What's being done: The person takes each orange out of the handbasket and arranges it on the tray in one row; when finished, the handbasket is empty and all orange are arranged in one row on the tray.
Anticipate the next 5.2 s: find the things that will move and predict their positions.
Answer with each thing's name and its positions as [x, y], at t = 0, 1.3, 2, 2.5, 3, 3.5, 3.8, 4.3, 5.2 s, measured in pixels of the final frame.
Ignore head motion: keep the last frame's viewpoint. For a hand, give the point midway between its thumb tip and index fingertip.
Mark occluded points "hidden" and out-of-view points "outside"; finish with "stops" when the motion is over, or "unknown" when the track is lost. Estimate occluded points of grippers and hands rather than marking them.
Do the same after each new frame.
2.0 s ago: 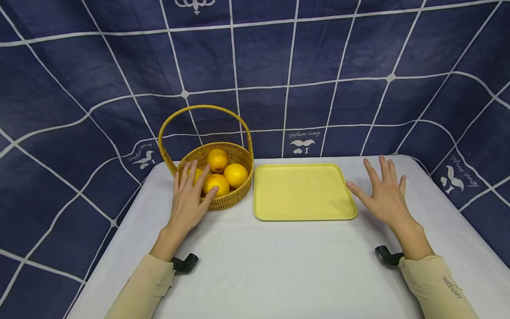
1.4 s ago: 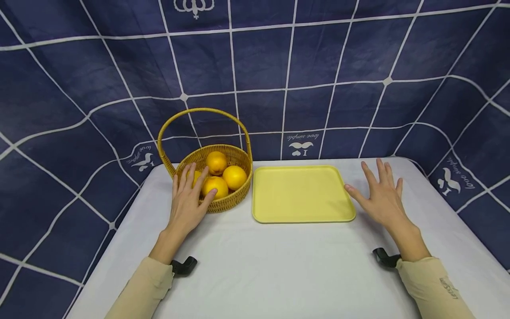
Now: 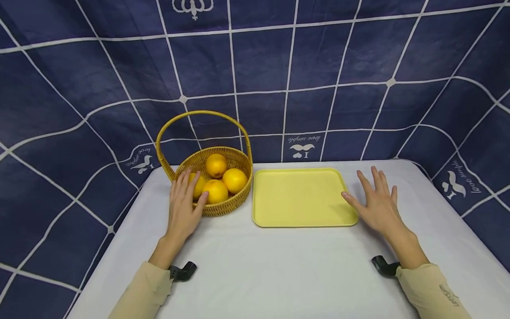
orange: [234, 180] [234, 180] [234, 180] [234, 180] [229, 180] [229, 181] [228, 180] [233, 166] [262, 176]
left hand: [198, 183] [177, 185] stops
right hand: [353, 184] [334, 185] [264, 172] [226, 168] [212, 178] [218, 181] [219, 184] [225, 167] [256, 173]

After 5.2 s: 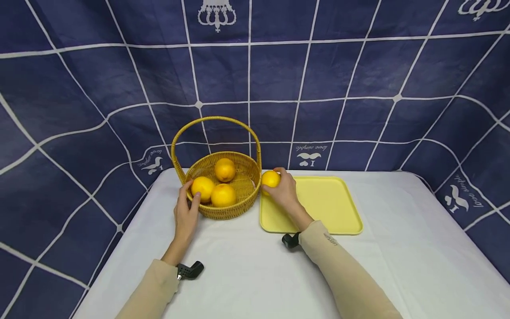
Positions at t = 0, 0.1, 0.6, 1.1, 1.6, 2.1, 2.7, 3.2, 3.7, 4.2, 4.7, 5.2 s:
orange: [223, 196] [223, 196] [223, 196] [223, 196] [223, 196] [222, 195] [229, 184] [263, 178] [291, 170] [297, 177] [293, 180] [293, 178]
right hand: [266, 178] [266, 178] [261, 170] [243, 170] [218, 185] [213, 194] [224, 180] [260, 174] [291, 163] [295, 170] [292, 175] [292, 172]

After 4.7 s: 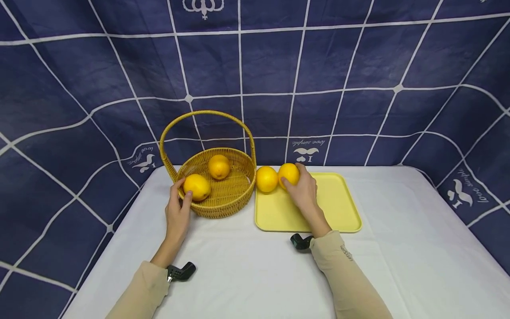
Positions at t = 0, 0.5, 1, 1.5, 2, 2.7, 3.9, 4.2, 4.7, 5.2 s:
orange: [197, 187] [197, 187] [197, 187] [197, 187] [197, 187] [196, 186] [276, 169] [296, 168] [318, 168] [313, 180]
right hand: [288, 171] [288, 169] [269, 167] [243, 178] [207, 178] [190, 185] [272, 165] [294, 163] [317, 163] [312, 173]

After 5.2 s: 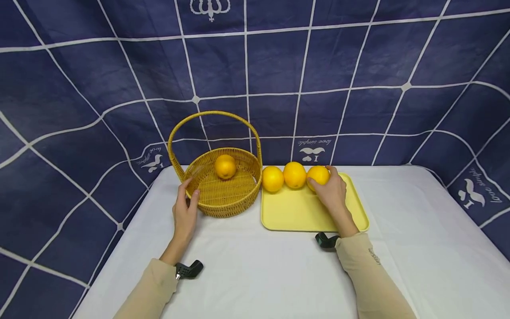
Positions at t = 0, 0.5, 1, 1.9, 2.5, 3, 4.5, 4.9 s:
right hand: [318, 172] [320, 172] [320, 166] [296, 161] [274, 170] [238, 169] [209, 163] [210, 174]

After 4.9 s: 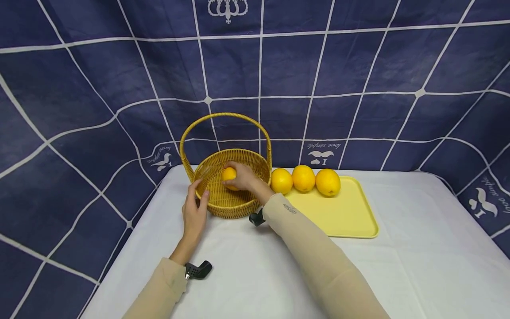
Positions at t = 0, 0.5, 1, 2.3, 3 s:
orange: [231, 177] [238, 174] [272, 169] [357, 178] [352, 182]
right hand: [220, 175] [230, 170] [265, 164] [357, 173] [353, 175]

